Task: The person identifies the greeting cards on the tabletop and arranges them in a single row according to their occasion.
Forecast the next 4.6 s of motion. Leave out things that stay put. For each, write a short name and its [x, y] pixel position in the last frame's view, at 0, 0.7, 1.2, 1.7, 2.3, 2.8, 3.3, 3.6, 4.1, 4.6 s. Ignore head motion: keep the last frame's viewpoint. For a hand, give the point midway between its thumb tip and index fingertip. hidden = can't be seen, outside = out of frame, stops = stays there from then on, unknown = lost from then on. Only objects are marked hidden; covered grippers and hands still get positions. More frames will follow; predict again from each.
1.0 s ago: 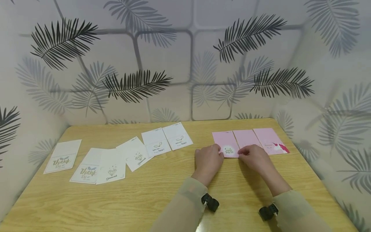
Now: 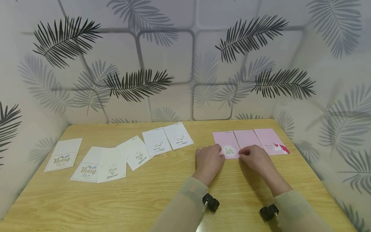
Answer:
left hand: [220, 150] [220, 149] [205, 143] [184, 139] [172, 138] [174, 140] stops
right hand: [236, 153] [236, 150] [226, 145] [209, 139] [195, 137] [191, 135] stops

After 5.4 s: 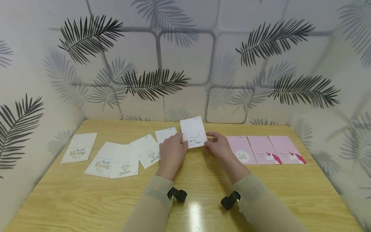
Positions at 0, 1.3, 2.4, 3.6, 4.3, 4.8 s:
white card with heart lettering: [194, 132] [216, 143] [218, 148] stops
left hand: [186, 141] [205, 151] [208, 151] [208, 154] stops
right hand: [205, 137] [225, 147] [227, 153] [226, 157] stops

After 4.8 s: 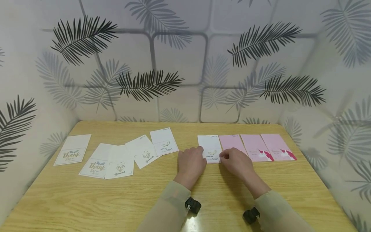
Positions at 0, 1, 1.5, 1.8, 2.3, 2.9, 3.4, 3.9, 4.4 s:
left hand: [202, 154] [193, 145] [176, 140] [166, 140] [157, 143] [157, 145] [158, 147] stops
right hand: [219, 155] [214, 147] [202, 142] [195, 142] [183, 141] [178, 140] stops

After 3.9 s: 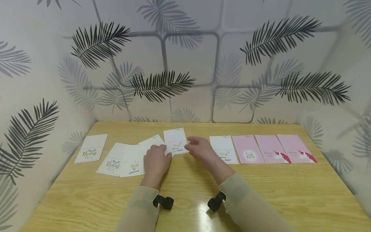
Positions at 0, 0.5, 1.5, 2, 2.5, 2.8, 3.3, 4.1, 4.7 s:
white card with heart lettering: [176, 141] [176, 141] [175, 142] [175, 141] [175, 138] [177, 135] [187, 137] [198, 144] [199, 147]
left hand: [170, 147] [170, 148] [170, 148] [170, 148] [170, 145] [170, 141] [178, 140] [188, 146] [190, 148]
right hand: [187, 140] [188, 139] [188, 139] [187, 139] [187, 141] [190, 139] [198, 141] [209, 148] [210, 154]

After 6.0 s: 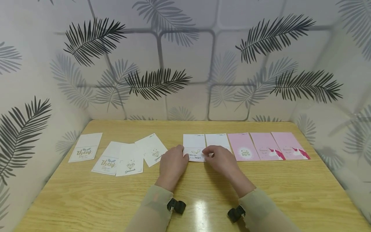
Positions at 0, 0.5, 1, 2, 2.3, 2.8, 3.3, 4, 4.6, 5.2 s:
left hand: [186, 150] [186, 151] [186, 152] [170, 144] [160, 144] [147, 149] [147, 152] stops
right hand: [204, 152] [204, 152] [204, 152] [191, 145] [182, 145] [169, 146] [165, 147] [164, 147] [167, 145] [167, 145]

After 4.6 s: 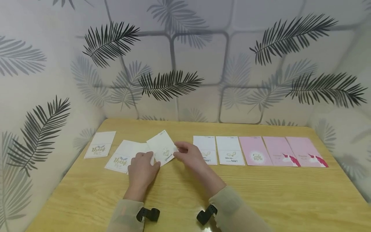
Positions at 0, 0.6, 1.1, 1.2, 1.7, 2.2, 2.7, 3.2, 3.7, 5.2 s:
cream card with gold diamond: [162, 148] [163, 146] [169, 143] [171, 142] [178, 141] [181, 142] [180, 144] [181, 147] stops
left hand: [159, 154] [158, 153] [161, 148] [162, 147] [169, 143] [172, 144] [171, 145] stops
right hand: [176, 146] [177, 146] [181, 145] [183, 144] [190, 143] [194, 146] [193, 149] [191, 153] [189, 154] [188, 151]

